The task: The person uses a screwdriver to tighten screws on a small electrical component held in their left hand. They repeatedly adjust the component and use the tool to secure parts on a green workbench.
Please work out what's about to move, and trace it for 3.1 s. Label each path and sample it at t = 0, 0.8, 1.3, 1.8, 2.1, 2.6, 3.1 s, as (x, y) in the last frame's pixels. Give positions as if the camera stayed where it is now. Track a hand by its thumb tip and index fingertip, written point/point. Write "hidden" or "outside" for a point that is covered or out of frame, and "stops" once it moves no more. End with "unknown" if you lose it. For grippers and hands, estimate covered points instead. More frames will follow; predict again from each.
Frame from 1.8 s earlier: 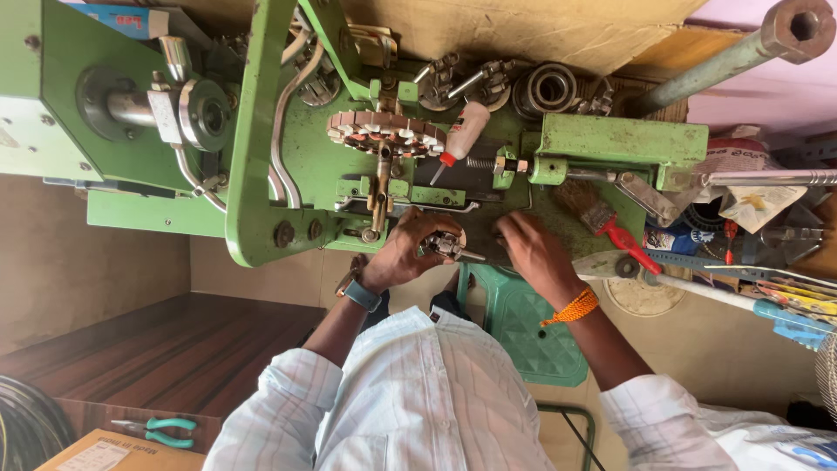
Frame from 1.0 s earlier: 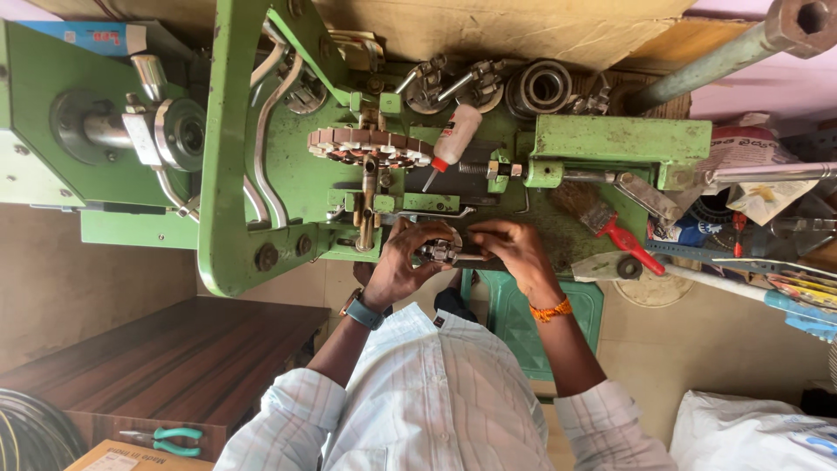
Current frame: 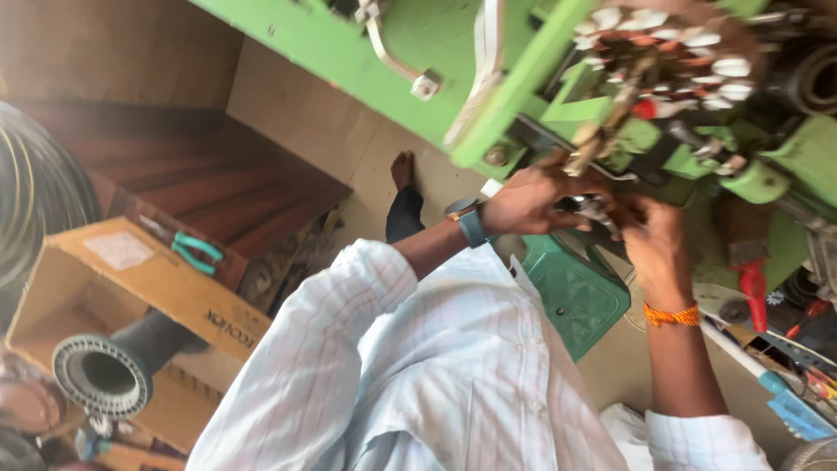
metal fixture with round base and pin: (591, 208) (575, 203) (572, 201) (577, 204) stops
right hand: (610, 209)/(605, 207) (603, 198)/(595, 197) stops

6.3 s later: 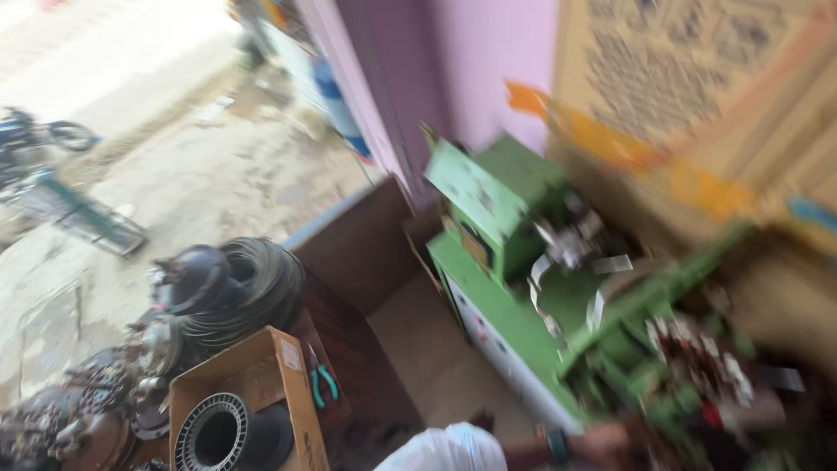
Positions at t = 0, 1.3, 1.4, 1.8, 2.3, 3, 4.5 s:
Allen key: hidden hidden hidden (751, 470) outside (681, 464) (676, 463)
left hand: (627, 451)/(629, 437) (632, 451)/(653, 426) (630, 449)/(651, 426) (627, 451)/(651, 429) (628, 448)/(650, 427) stops
right hand: (659, 455)/(651, 443) (697, 451)/(697, 448) (735, 468)/(750, 470) outside outside outside outside/(670, 469)

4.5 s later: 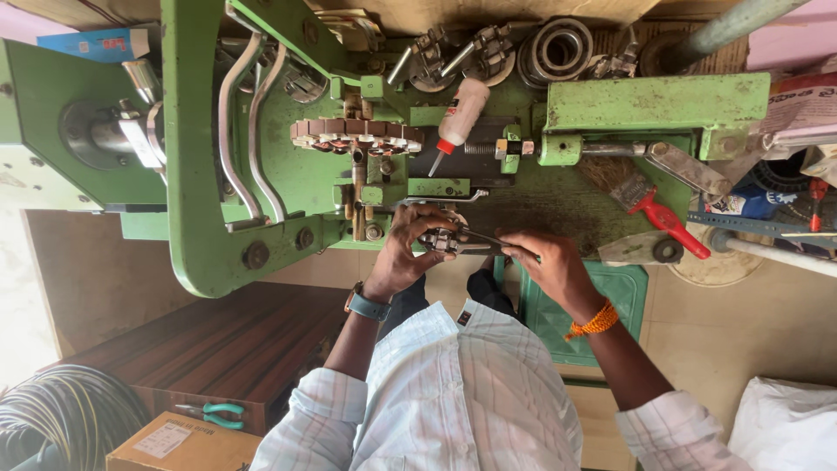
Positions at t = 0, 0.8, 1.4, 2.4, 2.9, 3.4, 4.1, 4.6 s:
right hand: (509, 250)/(505, 234) (503, 237)/(495, 241) (501, 252)/(500, 239) (489, 257)/(486, 234) (499, 248)/(488, 210) (501, 250)/(492, 232) (503, 239)/(498, 238) (526, 248)/(521, 234)

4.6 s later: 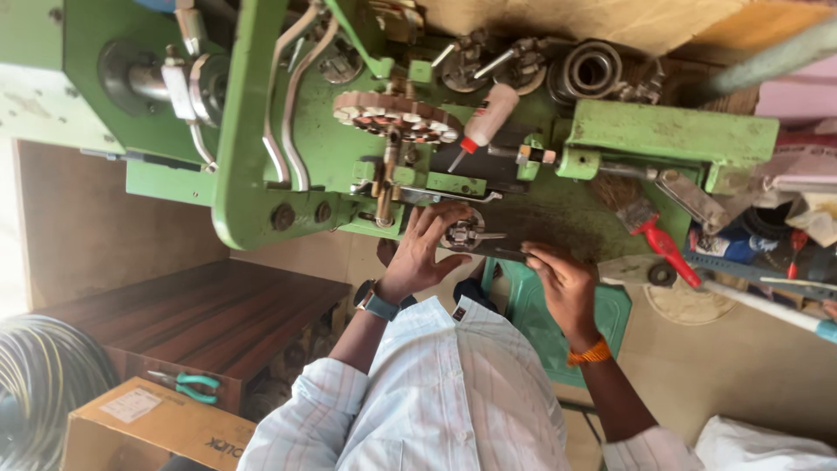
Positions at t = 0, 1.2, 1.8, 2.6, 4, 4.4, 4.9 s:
Allen key: (511, 253) (501, 254) (497, 248) (539, 243) (500, 234) (505, 237) (552, 229)
right hand: (535, 261)/(531, 247) (507, 272)/(506, 244) (514, 242)/(514, 261) (560, 249)/(547, 247) (518, 221)/(519, 236) (524, 219)/(523, 252) (576, 235)/(554, 244)

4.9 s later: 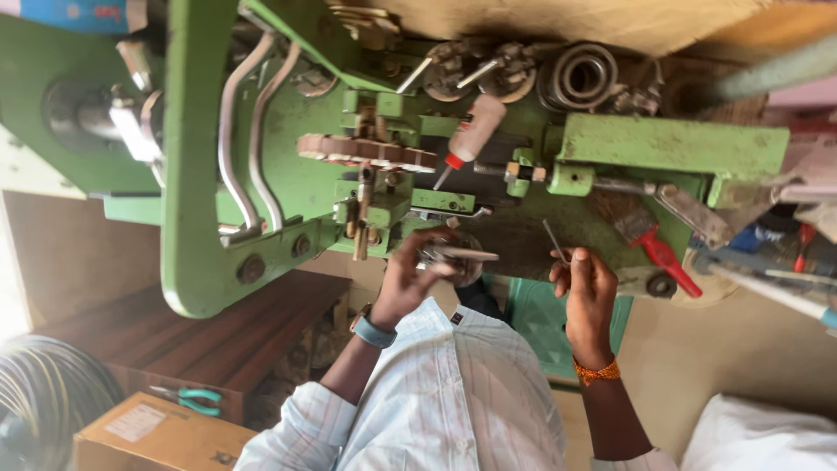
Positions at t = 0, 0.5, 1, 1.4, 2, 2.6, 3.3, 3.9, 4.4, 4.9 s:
metal fixture with round base and pin: (451, 258) (407, 318) (330, 367) (345, 378) (401, 327) (481, 263) (482, 275) stops
Allen key: (555, 242) (561, 237) (558, 219) (562, 223) (545, 225) (618, 266) (569, 258) (533, 248) (525, 243) (516, 263)
left hand: (452, 267)/(446, 232) (389, 277)/(423, 276) (360, 319)/(361, 323) (354, 313)/(384, 335) (368, 274)/(413, 275) (507, 286)/(481, 245) (486, 296)/(489, 259) (483, 299)/(491, 261) (478, 300)/(491, 264) (488, 299)/(492, 256)
right hand: (580, 250)/(557, 257) (570, 249)/(561, 250) (584, 232)/(580, 233) (588, 228)/(584, 235) (561, 227)/(566, 231) (625, 273)/(607, 271) (551, 262)/(554, 251) (521, 264)/(526, 252) (514, 262)/(523, 246) (515, 270)/(516, 260)

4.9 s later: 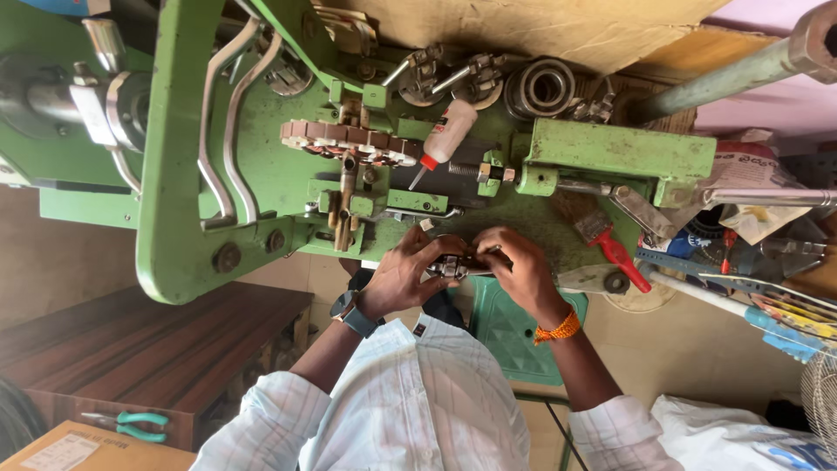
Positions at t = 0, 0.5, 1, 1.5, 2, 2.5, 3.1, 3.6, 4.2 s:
Allen key: (481, 250) (537, 216) stops
small metal sleeve: hidden hidden hidden (523, 249) (538, 240) (514, 232) (492, 263) (486, 256) hidden
left hand: (456, 287)/(459, 245) (460, 284)/(463, 248) (457, 286)/(451, 243) (456, 286)/(448, 240) (457, 283)/(448, 232) (460, 279)/(451, 230) (489, 281)/(497, 252) (487, 272)/(489, 245) (472, 234)/(471, 218)
right hand: (481, 259)/(481, 248) (540, 224)/(561, 204) (494, 261)/(479, 247) (532, 256)/(523, 237) (545, 250)/(540, 233) (523, 241)/(519, 223) (500, 265)/(499, 244) (505, 262)/(501, 246) (517, 244)/(509, 233)

